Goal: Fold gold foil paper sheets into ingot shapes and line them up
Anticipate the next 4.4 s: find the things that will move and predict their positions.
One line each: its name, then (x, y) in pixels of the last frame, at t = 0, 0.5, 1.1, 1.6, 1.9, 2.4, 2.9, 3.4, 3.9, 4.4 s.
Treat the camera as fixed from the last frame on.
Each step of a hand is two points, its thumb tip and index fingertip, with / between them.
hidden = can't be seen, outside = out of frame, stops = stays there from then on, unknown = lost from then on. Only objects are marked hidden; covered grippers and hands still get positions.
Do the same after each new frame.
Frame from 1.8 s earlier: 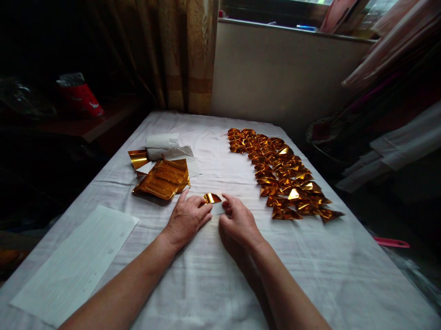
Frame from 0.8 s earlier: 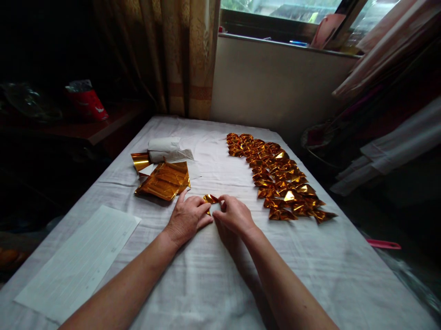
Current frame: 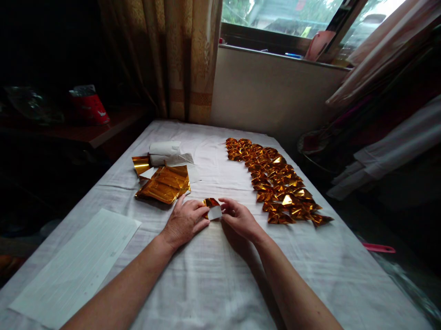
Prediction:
left hand: (209, 219)/(210, 212) (208, 227)/(214, 216) (208, 228)/(214, 215) (209, 229)/(215, 218) (203, 220)/(211, 208) (205, 214)/(208, 211) (208, 215)/(205, 212) (205, 209)/(202, 212) (207, 211)/(205, 211) (208, 213)/(200, 212)
right hand: (224, 216)/(216, 202) (222, 211)/(217, 210) (219, 209)/(221, 206) (222, 205)/(219, 205) (216, 214)/(212, 209) (211, 220)/(211, 211) (214, 215)/(212, 210) (220, 213)/(215, 201) (216, 214)/(211, 211) (211, 214)/(212, 211)

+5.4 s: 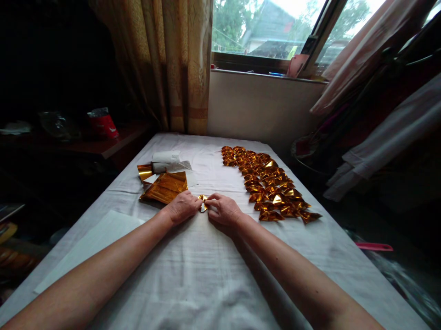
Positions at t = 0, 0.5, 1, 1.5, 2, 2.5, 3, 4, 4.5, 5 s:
left hand: (199, 204)/(197, 207) (199, 208)/(198, 210) (198, 207)/(197, 208) (197, 207)/(201, 203) (197, 207)/(202, 204) (207, 217)/(211, 204) (200, 217)/(204, 206) (200, 214)/(206, 205) (191, 218)/(194, 208) (202, 208)/(202, 208)
right hand: (210, 211)/(204, 205) (208, 210)/(206, 211) (208, 208)/(208, 209) (210, 205)/(209, 208) (204, 222)/(203, 206) (206, 220)/(207, 205) (207, 220)/(207, 205) (211, 220)/(211, 207) (213, 218)/(211, 208) (215, 209)/(213, 209)

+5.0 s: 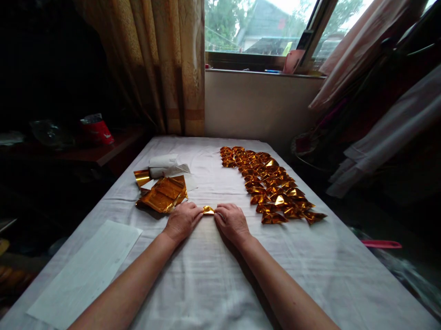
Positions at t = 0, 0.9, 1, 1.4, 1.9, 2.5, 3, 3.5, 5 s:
small folded gold foil ingot: (208, 211) (209, 189) (209, 188) (208, 190) (208, 191) (208, 191) (208, 191) (207, 190) (226, 168)
left hand: (202, 214)/(202, 213) (204, 188)/(206, 191) (204, 187)/(206, 188) (202, 187)/(204, 187) (201, 188)/(202, 193) (201, 189)/(202, 194) (201, 190)/(203, 194) (201, 188)/(203, 192) (203, 190)/(205, 189)
right hand: (215, 214)/(213, 214) (214, 189)/(212, 191) (215, 188)/(211, 189) (215, 188)/(211, 190) (215, 187)/(213, 192) (214, 188)/(213, 195) (214, 188)/(211, 195) (214, 187)/(212, 193) (233, 166)/(234, 169)

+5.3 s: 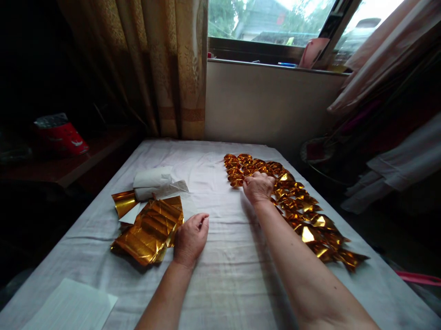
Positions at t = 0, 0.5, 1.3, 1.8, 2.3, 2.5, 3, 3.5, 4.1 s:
gold foil sheet with white back: (150, 230) (150, 230) (154, 220) (153, 217) (156, 216) (171, 212) (210, 205) (211, 217) (223, 235)
left hand: (205, 220)/(208, 217) (204, 219)/(207, 217) (180, 220)/(169, 204) (177, 226)/(165, 211) (173, 218)/(175, 222) (183, 221)/(189, 218) (201, 214)/(203, 196) (222, 239)/(224, 224) (212, 237)/(213, 219)
right hand: (246, 181)/(247, 184) (235, 202)/(230, 199) (235, 213)/(229, 211) (234, 214)/(228, 211) (232, 213)/(227, 209) (222, 217)/(217, 204) (225, 210)/(223, 207) (231, 227)/(230, 212) (233, 232)/(227, 233)

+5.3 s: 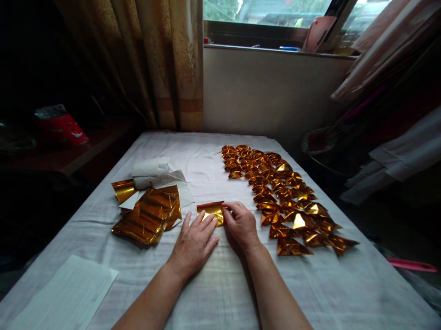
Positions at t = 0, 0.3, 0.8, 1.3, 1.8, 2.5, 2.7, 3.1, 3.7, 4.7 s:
gold foil sheet with white back: (210, 214) (210, 214) (209, 215) (209, 214) (210, 216) (209, 216) (210, 217) (211, 217) (211, 215) (201, 201)
left hand: (218, 237)/(218, 220) (216, 235)/(218, 221) (210, 229)/(217, 224) (212, 230)/(217, 225) (212, 248)/(217, 229) (200, 249)/(206, 240) (199, 250)/(206, 240) (199, 248)/(205, 241) (199, 253)/(207, 239) (195, 216)/(196, 207)
right hand: (226, 209)/(221, 205) (220, 213)/(216, 210) (220, 213)/(217, 208) (217, 218)/(217, 207) (223, 217)/(220, 208) (217, 220)/(217, 209) (214, 224)/(217, 205) (231, 216)/(227, 212) (227, 218)/(231, 221) (209, 214)/(204, 211)

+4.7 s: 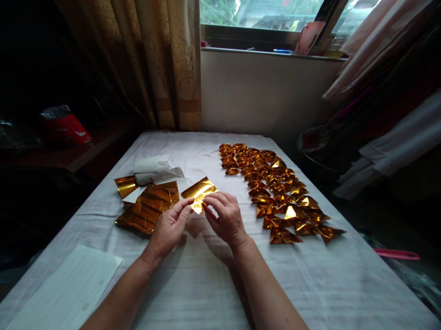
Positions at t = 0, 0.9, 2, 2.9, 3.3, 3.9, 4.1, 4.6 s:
gold foil sheet with white back: (199, 194) (203, 210) (202, 207) stops
left hand: (193, 206)/(195, 201) (199, 222)/(199, 223) (195, 219)/(200, 210) (212, 232)/(210, 215) (212, 231)/(210, 215) (212, 231)/(210, 214) (211, 232)/(209, 215) (201, 235)/(196, 220)
right hand: (206, 206)/(201, 203) (217, 217)/(213, 217) (214, 207)/(218, 210) (211, 207)/(218, 206) (217, 206)/(219, 205) (210, 207)/(218, 207) (213, 206)/(218, 207) (213, 206)/(218, 207)

